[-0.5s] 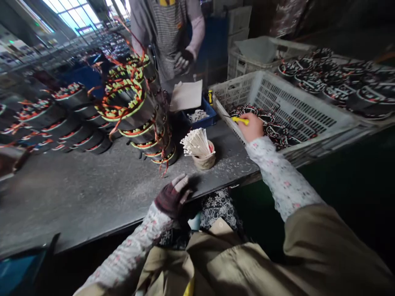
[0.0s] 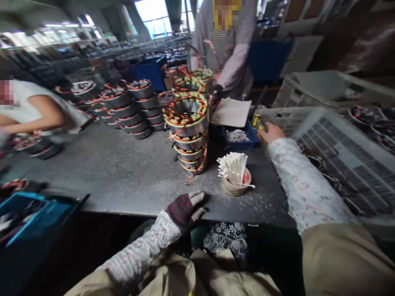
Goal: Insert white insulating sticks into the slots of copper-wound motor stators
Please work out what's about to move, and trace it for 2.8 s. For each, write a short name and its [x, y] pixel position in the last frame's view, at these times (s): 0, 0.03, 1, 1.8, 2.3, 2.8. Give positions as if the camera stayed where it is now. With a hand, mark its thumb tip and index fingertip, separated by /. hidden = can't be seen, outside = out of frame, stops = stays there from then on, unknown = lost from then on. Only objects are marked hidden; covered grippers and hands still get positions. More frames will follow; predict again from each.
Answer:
left hand: [200, 210]/[205, 196] [201, 211]/[204, 195] [171, 238]/[175, 227] [154, 187]/[155, 178] stops
right hand: [259, 122]/[266, 126] [260, 120]/[267, 124] [187, 164]/[199, 157] [163, 245]/[165, 245] [160, 241]/[164, 244] [143, 251]/[153, 253]

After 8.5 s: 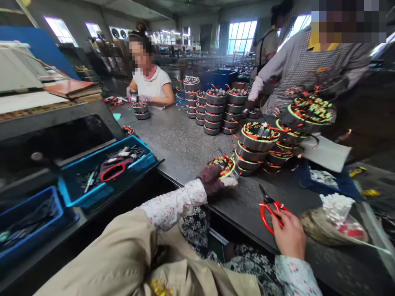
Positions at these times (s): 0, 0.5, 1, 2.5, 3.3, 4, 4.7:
copper-wound motor stator: hidden [234, 169] [235, 182] [240, 191] [240, 191] [240, 190] [243, 193]
white insulating stick: hidden hidden hidden hidden [252, 209] [258, 208] [253, 187]

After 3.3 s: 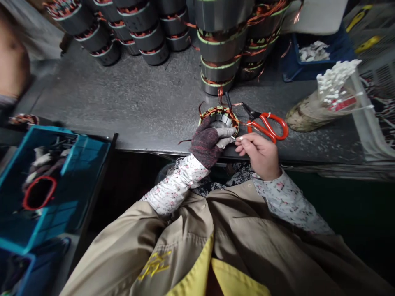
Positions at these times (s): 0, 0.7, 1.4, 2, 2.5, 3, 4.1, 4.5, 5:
copper-wound motor stator: [220, 125] [219, 124] [224, 126] [228, 128] [217, 127] [217, 126] [216, 127] [219, 127] [229, 127]
white insulating stick: [238, 139] [245, 137] [233, 112] [236, 100] stops
white insulating stick: hidden hidden hidden hidden [351, 97] [232, 140] hidden hidden [239, 105]
left hand: [231, 135]/[233, 131] [230, 139]/[233, 129] [228, 144]/[231, 125] [218, 143]/[221, 140] [230, 145]/[226, 139] [229, 143]/[225, 119] [227, 138]/[224, 135] [237, 146]/[233, 142] [217, 142]/[219, 137]
right hand: [240, 139]/[234, 144] [247, 139]/[247, 153] [227, 140]/[229, 137] [289, 133]/[289, 136] [323, 141]/[315, 140] [242, 152]/[238, 156] unknown

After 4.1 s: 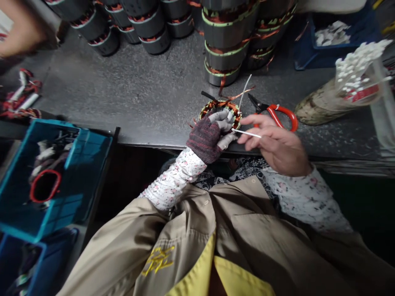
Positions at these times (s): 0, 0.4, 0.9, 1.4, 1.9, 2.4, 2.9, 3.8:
copper-wound motor stator: [220, 119] [224, 119] [234, 120] [230, 120] [224, 118] [221, 122] [223, 118] [224, 117]
white insulating stick: hidden hidden hidden hidden [296, 106] [258, 128] [244, 149] [239, 133]
left hand: [233, 132]/[229, 129] [243, 140]/[238, 136] [221, 135]/[223, 130] [230, 140]/[226, 136] [234, 136]/[230, 132] [235, 138]/[233, 129] [234, 138]/[236, 110] [234, 134]/[239, 127]

